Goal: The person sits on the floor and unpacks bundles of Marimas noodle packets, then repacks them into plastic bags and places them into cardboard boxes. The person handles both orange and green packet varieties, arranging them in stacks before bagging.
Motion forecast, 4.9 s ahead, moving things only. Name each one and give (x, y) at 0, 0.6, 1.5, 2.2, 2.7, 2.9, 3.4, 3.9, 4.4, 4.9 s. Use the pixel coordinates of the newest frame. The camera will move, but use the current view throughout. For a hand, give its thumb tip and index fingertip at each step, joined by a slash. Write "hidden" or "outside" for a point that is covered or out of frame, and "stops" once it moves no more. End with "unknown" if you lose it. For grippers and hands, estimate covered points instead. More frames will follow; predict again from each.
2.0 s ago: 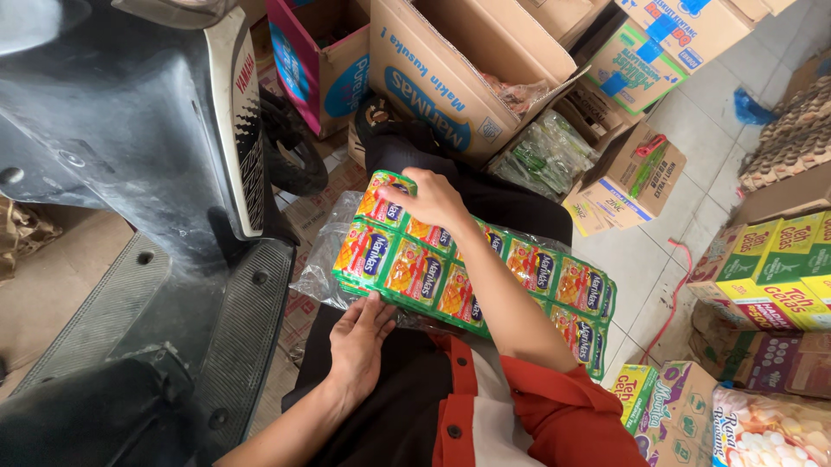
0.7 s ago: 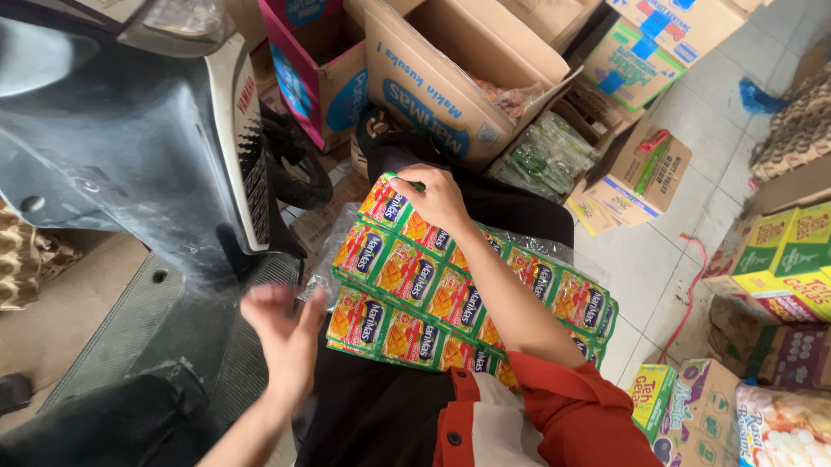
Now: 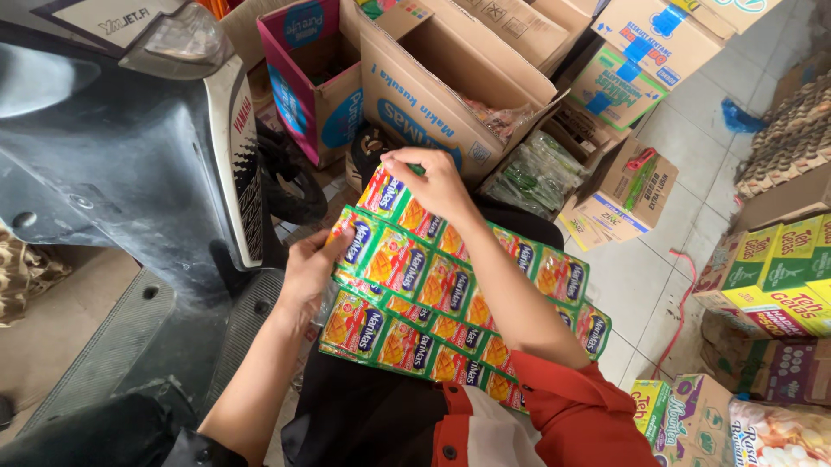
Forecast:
green Marimas sachet strips, first bunch: (441, 259) (444, 249) (620, 176) (497, 276) (439, 304) (441, 306) (455, 288) (463, 297) stops
left hand: (349, 230)/(357, 237) (371, 242)/(337, 205) (482, 265)/(462, 165) (493, 275)/(492, 259) (442, 263)/(441, 249) (435, 263)/(437, 248) (427, 279)/(429, 256) (456, 296)/(458, 278) (442, 315)/(443, 277) (448, 305)/(447, 273)
right hand: (389, 164)/(387, 161) (406, 148)/(406, 162) outside (534, 278)/(553, 215) (531, 298)/(558, 260) (539, 318)/(536, 250) (515, 279)/(517, 262) (489, 297)/(498, 272) (547, 267)/(528, 254) (479, 327)/(486, 282)

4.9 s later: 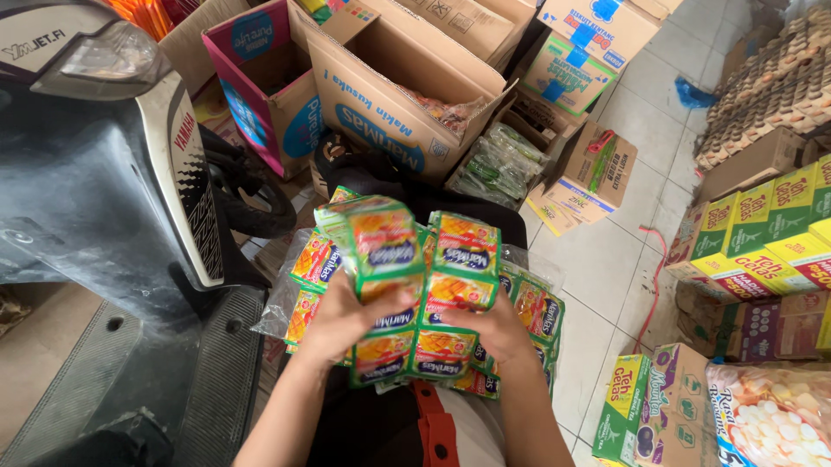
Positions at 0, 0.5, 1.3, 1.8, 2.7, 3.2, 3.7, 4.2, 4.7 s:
green Marimas sachet strips, first bunch: (418, 292) (370, 301) (444, 291) (401, 268) (403, 301) (307, 295) (347, 321) (412, 300) (439, 336)
left hand: (407, 297)/(404, 266) (362, 266)/(350, 242) (394, 302)/(407, 277) (411, 311)/(416, 279) (392, 365)/(349, 249) (365, 326)/(216, 240) (357, 382)/(318, 245) (407, 359)/(392, 249) (443, 448)/(439, 322)
right hand: (445, 316)/(449, 272) (496, 277)/(512, 248) (475, 295)/(488, 250) (415, 319)/(426, 270) (393, 335)/(394, 290) (325, 386)/(329, 312) (368, 380)/(390, 254) (465, 276)/(479, 237) (472, 271)/(489, 243)

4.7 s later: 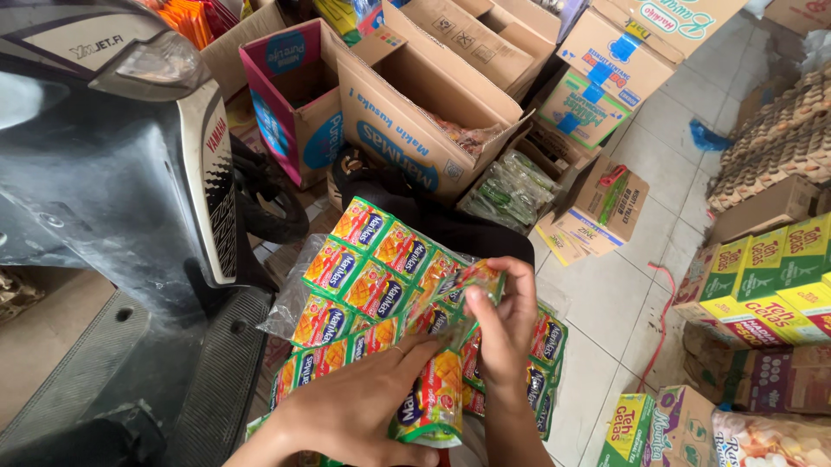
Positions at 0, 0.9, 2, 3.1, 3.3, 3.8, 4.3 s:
green Marimas sachet strips, first bunch: (435, 350) (404, 311) (455, 266) (445, 40) (466, 51) (487, 134) (494, 131)
left hand: (430, 462)/(436, 336) (429, 392)/(423, 343) (421, 359)/(417, 241) (386, 31)/outside (429, 46)/(460, 14) (458, 141)/(493, 111) (473, 169)/(496, 134)
right hand: (472, 289)/(491, 264) (417, 392)/(443, 280) (471, 285)/(497, 213) (506, 142)/(542, 91) (513, 138)/(545, 98) (529, 204)/(553, 172) (542, 197)/(575, 170)

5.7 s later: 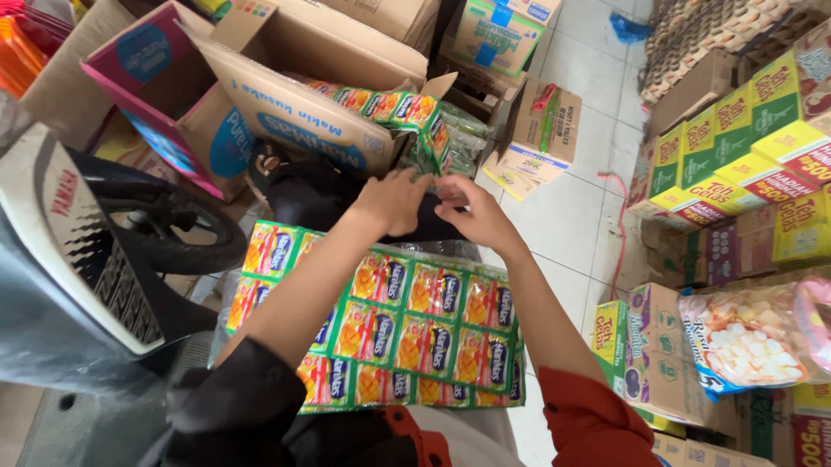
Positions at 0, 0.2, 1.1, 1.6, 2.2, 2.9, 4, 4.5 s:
green Marimas sachet strip: (370, 331) (370, 331) (370, 331) (381, 317) (400, 316) (367, 320) (413, 301) (406, 221)
green Marimas sachet strip: (379, 276) (379, 276) (379, 276) (386, 273) (407, 272) (378, 275) (454, 284) (478, 195)
left hand: (410, 215)/(426, 180) (402, 266)/(410, 218) (411, 320)/(377, 277) (274, 300)/(232, 297) (286, 339)/(260, 284) (285, 347)/(261, 278) (382, 260)/(337, 220) (372, 167)/(352, 146)
right hand: (437, 212)/(438, 185) (463, 260)/(465, 236) (489, 304)/(506, 275) (412, 309)/(423, 271) (288, 260)/(307, 199) (304, 240)/(304, 241) (424, 203)/(420, 194) (503, 164)/(520, 111)

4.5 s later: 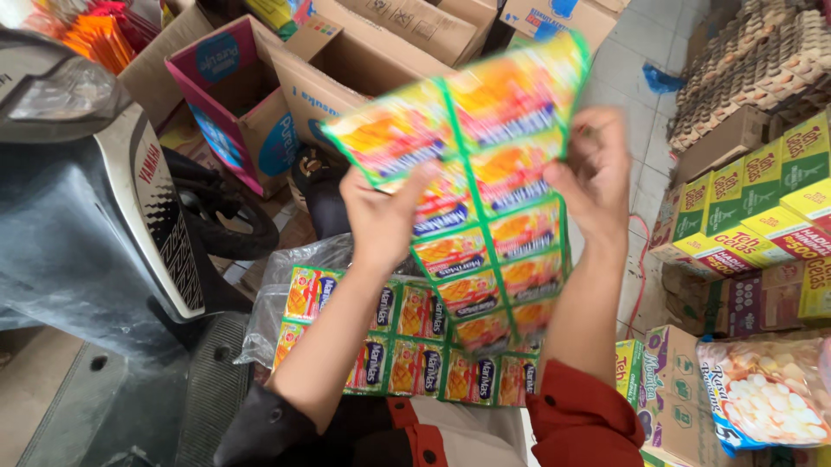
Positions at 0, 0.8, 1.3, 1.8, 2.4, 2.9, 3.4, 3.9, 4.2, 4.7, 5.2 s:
green Marimas sachet strip: (441, 227) (374, 311) (401, 318) (391, 329) (378, 324) (392, 325) (390, 330) (390, 325) (387, 316) (389, 309) (388, 309)
green Marimas sachet strip: (522, 201) (413, 275) (443, 284) (434, 293) (421, 294) (434, 288) (432, 292) (434, 285) (434, 283) (430, 273) (429, 273)
left hand: (430, 165)/(415, 145) (322, 241)/(312, 237) (373, 255)/(371, 249) (361, 250)/(355, 244) (338, 249)/(332, 242) (364, 273)/(364, 265) (378, 285)/(367, 270) (375, 282)/(369, 274) (373, 285)/(371, 276) (393, 295)/(387, 283) (399, 296)/(389, 282)
right hand: (550, 174)/(567, 130) (486, 313)/(477, 282) (398, 224)/(395, 192) (381, 245)/(395, 212) (380, 232)/(393, 209) (399, 245)/(396, 209) (405, 277)/(396, 258) (417, 274)/(412, 257) (415, 267)/(411, 250) (436, 264)/(425, 250) (421, 286)/(414, 264)

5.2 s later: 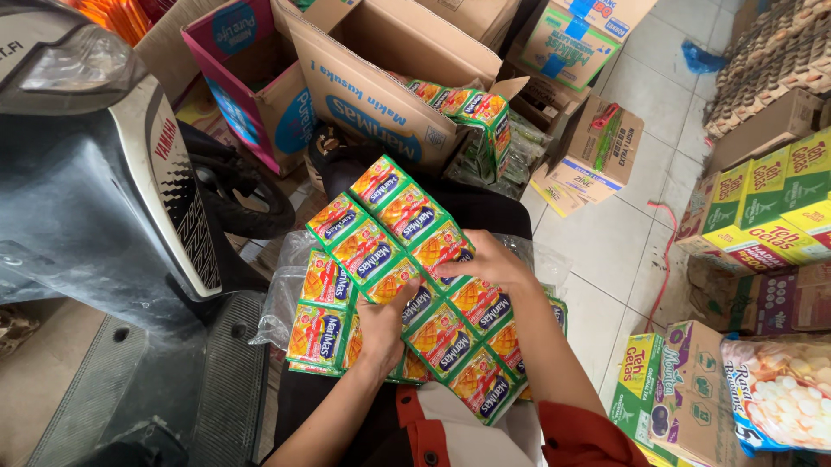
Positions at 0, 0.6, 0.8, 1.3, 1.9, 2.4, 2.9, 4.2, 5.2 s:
green Marimas sachet strip: (405, 296) (403, 300) (401, 296) (393, 281) (390, 259) (388, 259) (380, 266) (345, 279) (419, 319)
green Marimas sachet strip: (448, 259) (458, 268) (464, 274) (455, 291) (448, 292) (452, 290) (457, 292) (502, 267) (614, 255)
left hand: (416, 283)/(406, 268) (411, 283)/(399, 271) (406, 276)/(395, 268) (408, 288)/(400, 265) (408, 272)/(398, 247) (411, 290)/(403, 263) (399, 277)/(391, 259) (363, 293)/(340, 249) (379, 353)/(407, 282)
right hand: (439, 273)/(432, 250) (447, 272)/(447, 257) (451, 265)/(451, 252) (445, 236)/(445, 234) (431, 283)/(433, 269) (438, 290)/(439, 267) (444, 275)/(447, 262) (480, 278)/(519, 232) (593, 252)/(690, 233)

